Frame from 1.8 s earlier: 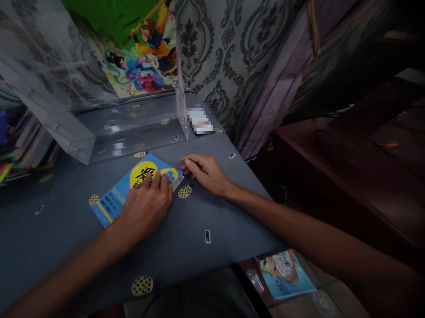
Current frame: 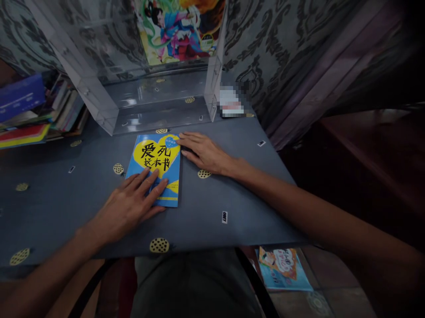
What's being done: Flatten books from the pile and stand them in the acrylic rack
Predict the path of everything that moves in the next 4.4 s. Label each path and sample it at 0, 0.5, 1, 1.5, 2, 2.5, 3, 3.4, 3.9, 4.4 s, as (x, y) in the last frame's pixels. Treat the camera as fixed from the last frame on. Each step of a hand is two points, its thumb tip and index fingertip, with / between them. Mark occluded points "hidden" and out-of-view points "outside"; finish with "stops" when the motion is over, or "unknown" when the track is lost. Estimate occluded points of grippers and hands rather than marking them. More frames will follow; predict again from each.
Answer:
light blue book with yellow heart: (155, 169) (154, 169) (153, 169) (153, 171) (153, 172) (151, 172) (153, 172) (158, 174) (161, 180) (184, 178)
left hand: (162, 205)/(167, 183) (160, 203)/(167, 183) (162, 204)/(167, 183) (163, 208)/(167, 183) (143, 168)/(142, 153) (133, 159)/(133, 146) (136, 160)/(137, 150) (140, 161)/(141, 150) (144, 164)/(145, 154) (175, 150)/(179, 145)
right hand: (182, 152)/(172, 145) (183, 186)/(168, 181) (185, 218)/(167, 214) (180, 201)/(167, 200) (180, 170)/(169, 163) (180, 170)/(170, 163) (181, 169)/(173, 160) (183, 160)/(184, 143) (183, 160)/(185, 160) (195, 147)/(199, 149)

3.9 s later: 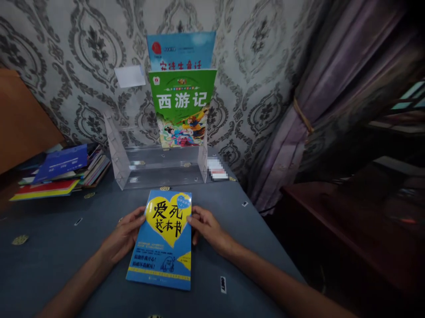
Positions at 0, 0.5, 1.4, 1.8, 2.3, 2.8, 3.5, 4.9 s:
light blue book with yellow heart: (163, 235) (183, 234) (190, 231) (186, 226) (182, 221) (182, 220) (183, 226) (183, 227)
left hand: (151, 218)/(151, 208) (177, 207)/(179, 202) (182, 205)/(184, 203) (174, 204)/(173, 201) (169, 205)/(167, 199) (173, 206)/(172, 200) stops
right hand: (184, 217)/(184, 217) (193, 206)/(195, 207) (204, 194)/(200, 192) (197, 206)/(190, 200) (194, 212)/(188, 206) (193, 214)/(188, 206) (192, 195)/(194, 182) (193, 209)/(195, 193)

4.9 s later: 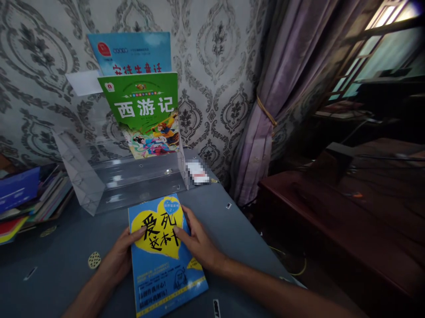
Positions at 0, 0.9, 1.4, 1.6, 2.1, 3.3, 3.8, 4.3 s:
light blue book with yellow heart: (165, 249) (164, 250) (149, 218) (149, 224) (150, 225) (154, 224) (154, 214) (160, 206)
left hand: (152, 228)/(153, 218) (153, 229)/(155, 221) (143, 217)/(145, 200) (153, 231)/(150, 218) (159, 235)/(157, 226) (155, 231)/(154, 219) (130, 236)/(136, 222) (132, 217)/(137, 211)
right hand: (174, 227)/(176, 205) (170, 226)/(170, 213) (168, 212)/(169, 196) (168, 228)/(172, 208) (169, 233)/(171, 211) unknown

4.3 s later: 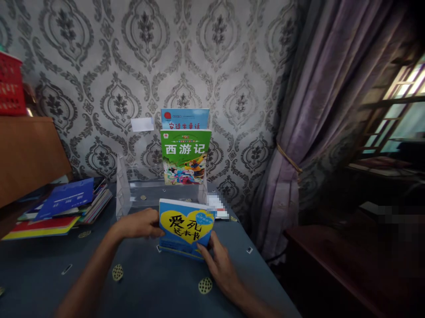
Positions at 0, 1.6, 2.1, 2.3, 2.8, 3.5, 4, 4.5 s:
light blue book with yellow heart: (185, 231) (184, 174) (188, 174) (188, 174) (186, 181) (185, 180) (184, 179) (187, 179)
left hand: (164, 235)/(166, 231) (166, 179)/(164, 177) (169, 180)/(168, 178) (169, 180)/(168, 179) (169, 186)/(168, 185) (168, 186)/(166, 185) (169, 187)/(166, 185) (171, 189)/(170, 186)
right hand: (199, 244)/(199, 242) (197, 182)/(196, 172) (197, 181)/(199, 172) (197, 182)/(197, 175) (198, 185)/(198, 174) (199, 184)/(200, 176) (199, 185)/(199, 180) (202, 184)/(204, 177)

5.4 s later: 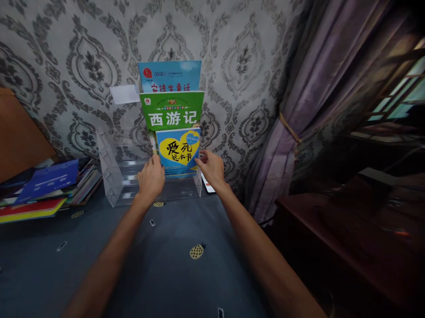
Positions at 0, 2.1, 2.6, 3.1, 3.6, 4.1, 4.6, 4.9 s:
thin dark blue booklet: (50, 180) (50, 180) (50, 179) (51, 191) (126, 250) (147, 271) (145, 268) (147, 267)
left hand: (162, 166)/(160, 163) (61, 158)/(61, 145) (76, 182)/(71, 178) (71, 197)/(75, 192) (144, 271)/(153, 258) (156, 243)/(166, 227) (137, 216)/(144, 204) (128, 207)/(135, 202)
right hand: (196, 159)/(197, 153) (177, 198)/(166, 178) (167, 208)/(156, 190) (143, 227)/(144, 220) (145, 208)/(144, 217) (164, 219)/(158, 215) (139, 256)/(133, 250) (111, 270)/(105, 262)

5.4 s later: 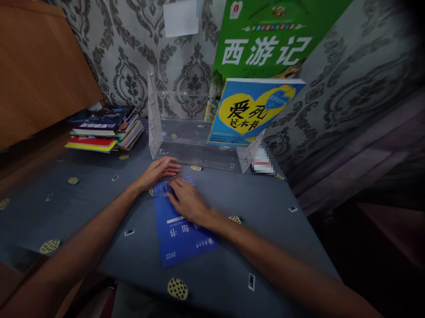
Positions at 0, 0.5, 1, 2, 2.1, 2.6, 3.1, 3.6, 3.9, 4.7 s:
thin dark blue booklet: (182, 218) (183, 217) (181, 215) (179, 218) (179, 218) (179, 218) (180, 219) (185, 202) (199, 195) (205, 175)
left hand: (171, 158)/(177, 161) (150, 186)/(157, 181) (150, 188)/(156, 184) (151, 189)/(156, 185) (151, 189)/(156, 185) (151, 189)/(156, 185) (169, 199)/(161, 184) (179, 165)/(171, 165) (193, 188)/(184, 190) (195, 189)/(188, 191)
right hand: (166, 193)/(164, 188) (172, 193)/(159, 190) (173, 253)/(148, 259) (211, 247)/(194, 234) (208, 264)/(191, 250) (200, 288)/(181, 269) (187, 219)/(183, 203) (204, 198)/(204, 197) (218, 186)/(220, 191) (235, 185)/(229, 191)

